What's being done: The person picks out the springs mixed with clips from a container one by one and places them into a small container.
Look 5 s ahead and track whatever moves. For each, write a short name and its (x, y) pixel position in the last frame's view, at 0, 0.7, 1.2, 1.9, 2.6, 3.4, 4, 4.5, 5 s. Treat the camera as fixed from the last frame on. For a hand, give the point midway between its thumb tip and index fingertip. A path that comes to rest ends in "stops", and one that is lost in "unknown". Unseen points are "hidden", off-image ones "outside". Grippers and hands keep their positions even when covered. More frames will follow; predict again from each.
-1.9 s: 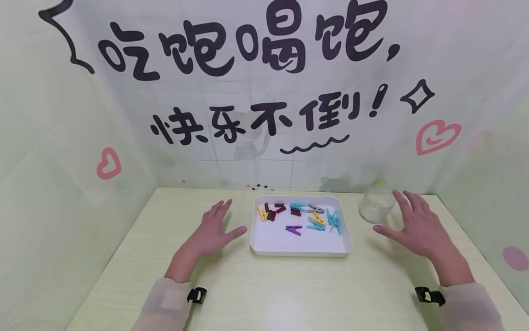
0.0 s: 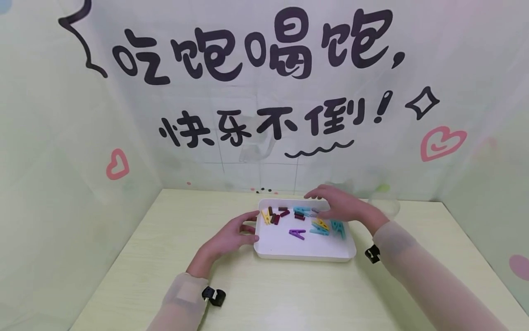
dark red spring: (299, 218) (299, 218) (299, 218) (299, 216) (308, 212) (329, 203) (349, 198) (366, 197) (382, 196)
right hand: (302, 208) (291, 218) (290, 219) (290, 220) (297, 214) (319, 205) (340, 201) (357, 200) (373, 199)

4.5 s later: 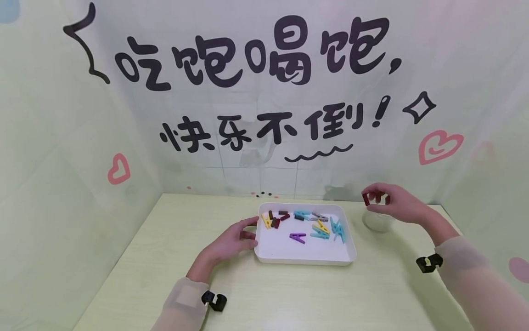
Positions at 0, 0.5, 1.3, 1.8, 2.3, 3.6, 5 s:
dark red spring: (365, 200) (382, 199) (374, 209) stops
right hand: (357, 203) (372, 202) (373, 196) (355, 193) (331, 193) (294, 214) (292, 216)

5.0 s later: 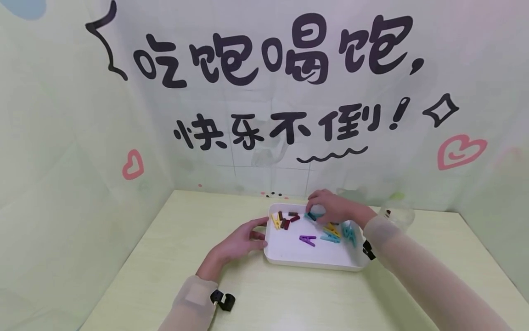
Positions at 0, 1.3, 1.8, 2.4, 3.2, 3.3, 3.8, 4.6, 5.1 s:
dark green spring: (312, 217) (332, 211) (349, 210) (371, 207) (401, 206) (403, 206) (399, 229) stops
right hand: (303, 218) (322, 212) (339, 210) (359, 208) (389, 206) (390, 207) (391, 203) (361, 194) (335, 196)

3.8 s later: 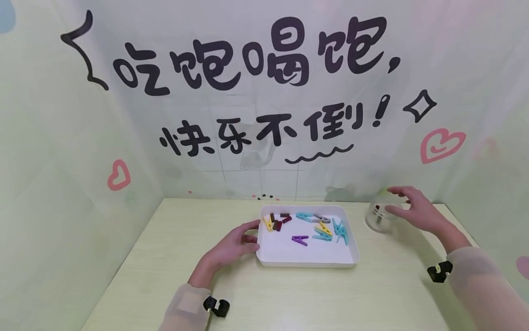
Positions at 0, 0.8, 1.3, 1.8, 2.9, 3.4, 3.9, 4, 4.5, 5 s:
dark red spring: (286, 220) (286, 220) (286, 220) (286, 220) (286, 220) (287, 220) (286, 216) (287, 214) (293, 203) (307, 199)
right hand: (378, 199) (349, 192) (323, 195) (301, 198) (278, 218) (278, 222) (280, 219) (281, 217) (285, 207) (300, 202)

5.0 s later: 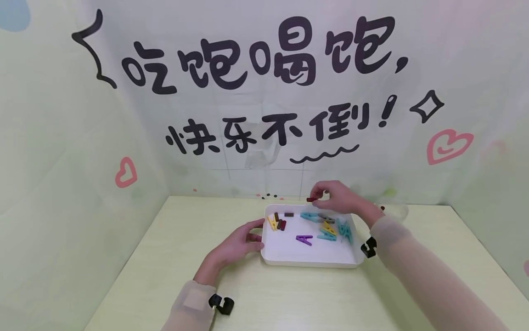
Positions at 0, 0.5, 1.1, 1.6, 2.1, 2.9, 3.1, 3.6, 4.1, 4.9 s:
dark red spring: (312, 199) (334, 195) (364, 194) (388, 197) hidden hidden hidden hidden hidden (386, 215)
right hand: (304, 202) (326, 198) (356, 198) (378, 201) (384, 204) (360, 192) (350, 192) (324, 194) (300, 200) (282, 214)

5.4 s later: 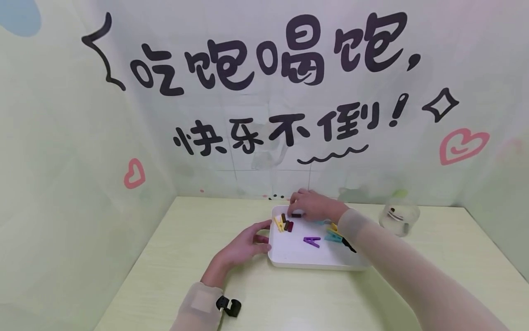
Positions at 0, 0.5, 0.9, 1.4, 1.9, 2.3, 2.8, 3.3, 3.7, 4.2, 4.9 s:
brown spring: (297, 215) (296, 218) (299, 217) (307, 216) (319, 213) (336, 212) (360, 208) (388, 203) (403, 203) hidden hidden
right hand: (286, 217) (287, 220) (290, 219) (298, 217) (311, 215) (326, 214) (351, 210) (378, 204) (393, 205) (393, 200) (366, 194)

